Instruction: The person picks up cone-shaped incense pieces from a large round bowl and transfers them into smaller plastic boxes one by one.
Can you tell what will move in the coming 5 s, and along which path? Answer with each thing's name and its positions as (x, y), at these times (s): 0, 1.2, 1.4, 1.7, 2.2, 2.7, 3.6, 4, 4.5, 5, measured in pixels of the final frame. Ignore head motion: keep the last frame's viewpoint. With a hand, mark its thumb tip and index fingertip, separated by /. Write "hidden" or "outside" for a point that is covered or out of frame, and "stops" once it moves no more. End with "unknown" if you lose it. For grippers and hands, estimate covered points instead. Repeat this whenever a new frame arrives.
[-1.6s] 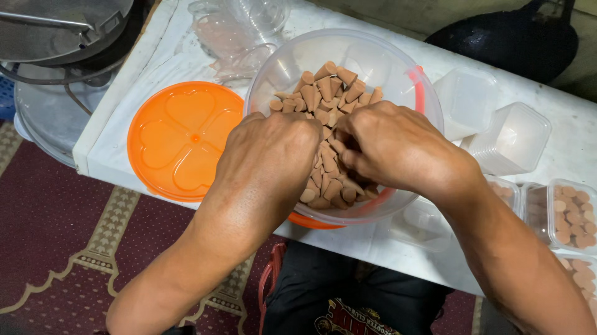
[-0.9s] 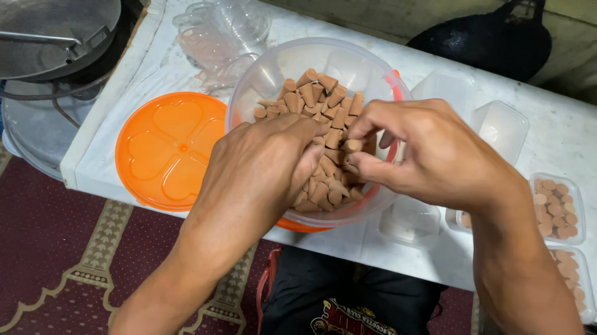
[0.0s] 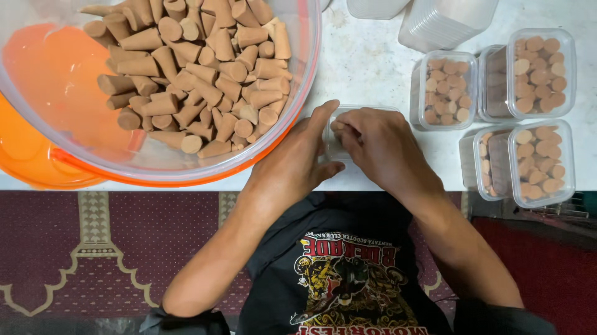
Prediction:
brown incense cone: (337, 128) hidden hidden hidden hidden (325, 122) stops
brown incense cone: hidden hidden hidden hidden (244, 63) (367, 118) (349, 121) (343, 122) stops
left hand: (342, 170)/(335, 106) (154, 100)/(116, 129) (158, 101)/(168, 130) (160, 100)/(182, 129) (164, 66)/(135, 119) (363, 209)/(390, 182) (329, 133)/(329, 115) (344, 140)/(331, 101) (130, 212)/(142, 151) (30, 89)/(61, 89)
right hand: (341, 129)/(347, 139) (241, 81)/(219, 73) (256, 84)/(277, 104) (284, 87)/(299, 98) (257, 77)/(246, 64) (379, 124)/(364, 118) (350, 122)/(362, 126) (365, 128)/(375, 128) (317, 85)/(321, 99) (186, 64)/(195, 81)

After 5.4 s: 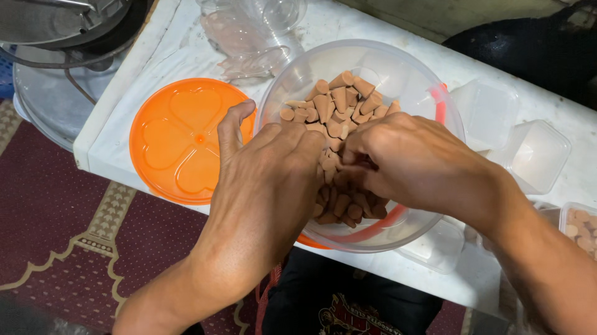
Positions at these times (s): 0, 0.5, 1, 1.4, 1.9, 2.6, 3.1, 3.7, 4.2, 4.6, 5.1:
brown incense cone: hidden hidden hidden (382, 161) (477, 243) (431, 229) (423, 229) stops
left hand: (290, 166)/(306, 177) (285, 172)/(310, 166) (306, 159)/(309, 179) (314, 173)/(336, 151) (487, 319)/(488, 309) (406, 231)/(425, 213) (413, 229)/(426, 219) (417, 230)/(426, 220) outside/(502, 333) (380, 215)/(367, 212) (315, 164)/(334, 163)
right hand: (359, 173)/(360, 176) (347, 150)/(346, 158) (350, 151)/(356, 165) (384, 178)/(387, 171) (478, 256)/(485, 244) (446, 240)/(447, 250) (444, 243)/(451, 223) (441, 243)/(446, 222) (518, 250)/(516, 242) (466, 199)/(450, 179) (405, 176)/(395, 194)

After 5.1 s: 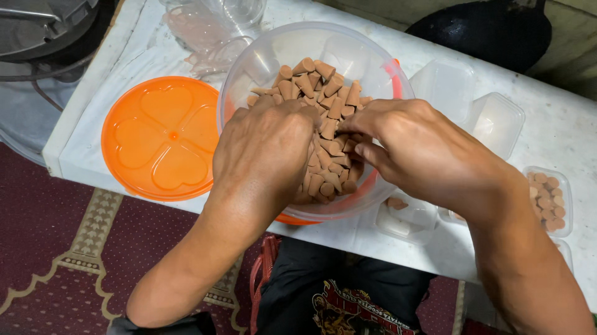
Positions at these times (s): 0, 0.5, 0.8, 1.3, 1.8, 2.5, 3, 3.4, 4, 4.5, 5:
brown incense cone: hidden hidden hidden (356, 155) (370, 152) (414, 163) (448, 172) (429, 193) (415, 207) (415, 207) (409, 205)
left hand: (283, 143)/(302, 141) (242, 154)/(263, 159) (223, 161)/(256, 162) (319, 160)/(303, 175) (323, 150)/(313, 167) (308, 150)/(311, 163) (411, 199)/(394, 198) (432, 252)/(462, 245) (394, 208)/(417, 194) (401, 206)/(422, 190) (431, 278)/(452, 226)
right hand: (368, 146)/(361, 165) (329, 156)/(328, 164) (338, 155)/(338, 160) (373, 158)/(363, 149) (382, 158)/(376, 146) (375, 143)/(373, 158) (458, 180)/(463, 171) (443, 219)/(445, 220) (430, 217)/(433, 206) (421, 211)/(428, 190) (468, 208)/(481, 190)

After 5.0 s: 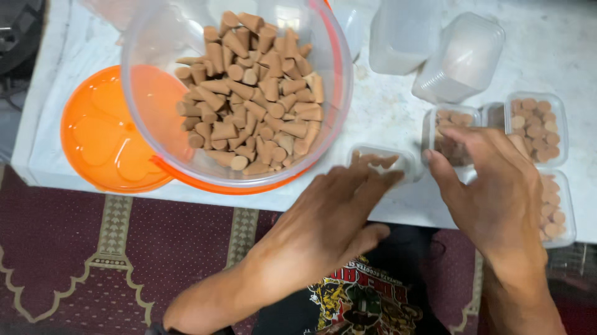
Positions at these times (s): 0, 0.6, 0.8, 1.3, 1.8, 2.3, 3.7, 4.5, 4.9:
brown incense cone: hidden hidden hidden hidden (398, 141) (400, 175) (391, 173) stops
left hand: (383, 232)/(399, 173) (185, 86)/(197, 99) (193, 98)/(205, 96) (196, 97)/(206, 100) (306, 128)/(305, 109) (367, 174)/(396, 158) (387, 238)/(399, 193) (226, 100)/(208, 140) (191, 98)/(180, 127)
right hand: (433, 153)/(445, 130) (241, 103)/(248, 103) (244, 91)/(245, 94) (239, 86)/(240, 90) (409, 144)/(419, 137) (405, 175)/(409, 176) (429, 158)/(421, 154) (295, 134)/(282, 139) (264, 139)/(303, 146)

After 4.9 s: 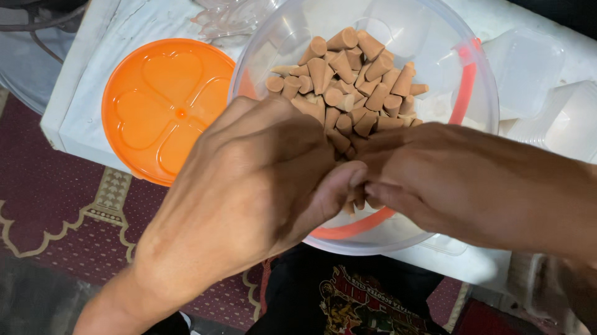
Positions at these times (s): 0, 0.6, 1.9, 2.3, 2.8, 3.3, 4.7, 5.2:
brown incense cone: hidden hidden (425, 214) (412, 214) stops
left hand: (358, 170)/(316, 186) (353, 128)/(301, 161) (449, 272)/(475, 227) (428, 258)/(433, 197) (430, 253)/(440, 190) (426, 251)/(436, 198) (291, 127)/(306, 122) (288, 129)/(318, 98)
right hand: (370, 189)/(417, 211) (384, 165)/(390, 178) (448, 229)/(441, 225) (441, 232)/(444, 217) (476, 236)/(492, 228) (470, 238)/(480, 227) (350, 116)/(313, 100) (330, 88)/(322, 82)

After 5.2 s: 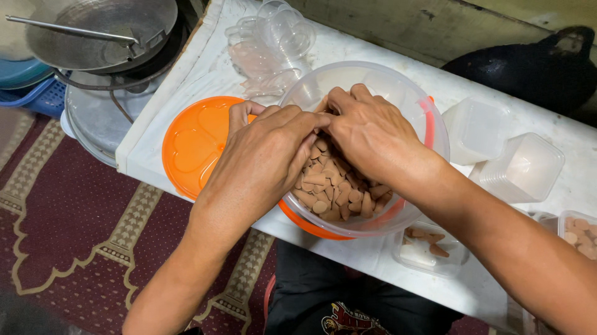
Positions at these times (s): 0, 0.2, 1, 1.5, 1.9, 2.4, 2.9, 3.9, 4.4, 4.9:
brown incense cone: hidden hidden (454, 248) (418, 242) stops
left hand: (310, 139)/(329, 122) (312, 143)/(328, 128) (461, 306)/(479, 290) (420, 270)/(433, 221) (422, 272)/(431, 220) (441, 293)/(438, 235) (371, 186)/(375, 173) (301, 140)/(323, 129) (287, 146)/(318, 116) (289, 156)/(323, 126)
right hand: (336, 125)/(331, 123) (351, 129)/(354, 139) (465, 257)/(460, 244) (429, 248)/(424, 241) (427, 248)/(434, 245) (449, 252)/(452, 246) (441, 200)/(440, 204) (363, 144)/(354, 135) (331, 157)/(336, 166) (324, 146)/(323, 138)

